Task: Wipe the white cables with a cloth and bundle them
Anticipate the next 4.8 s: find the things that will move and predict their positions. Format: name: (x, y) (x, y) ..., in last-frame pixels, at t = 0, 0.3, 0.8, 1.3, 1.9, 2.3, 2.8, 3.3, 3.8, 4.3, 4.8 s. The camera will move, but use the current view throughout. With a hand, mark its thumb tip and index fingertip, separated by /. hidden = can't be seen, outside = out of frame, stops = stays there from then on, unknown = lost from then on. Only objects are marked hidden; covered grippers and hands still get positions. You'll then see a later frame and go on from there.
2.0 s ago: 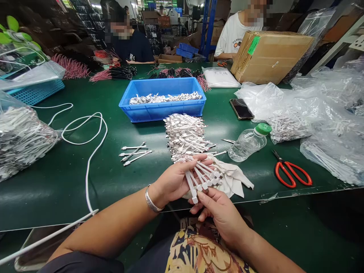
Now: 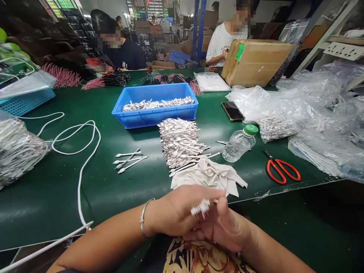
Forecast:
bunch of short white cables: (201, 208) (206, 224) (213, 194) (214, 193) (214, 196) (207, 197) (206, 199) (208, 200) (206, 201) (205, 199) (208, 197)
left hand: (210, 207)/(225, 194) (216, 252)/(230, 189) (216, 235)/(213, 168) (208, 186)/(209, 171) (213, 195)/(216, 178) (215, 200)/(212, 201) (214, 195)/(212, 199) (216, 200)/(215, 207) (215, 197)/(212, 201) (214, 196)/(214, 197) (217, 203)/(214, 200)
right hand: (222, 198)/(179, 208) (207, 204)/(186, 205) (200, 208)/(189, 200) (203, 206)/(190, 201) (199, 210)/(190, 211) (195, 213)/(186, 220) (195, 218)/(185, 220) (198, 223)/(185, 225) (199, 221)/(182, 219) (196, 215)/(182, 218) (190, 214)/(184, 225)

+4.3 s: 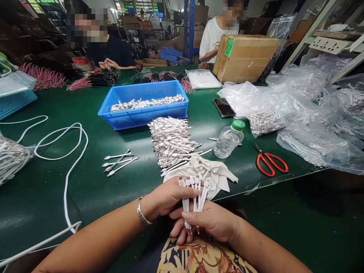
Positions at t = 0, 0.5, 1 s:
left hand: (202, 194)/(203, 195) (205, 201)/(203, 198) (205, 215)/(203, 196)
right hand: (184, 215)/(172, 218) (179, 214)/(174, 224) (180, 218)/(174, 230)

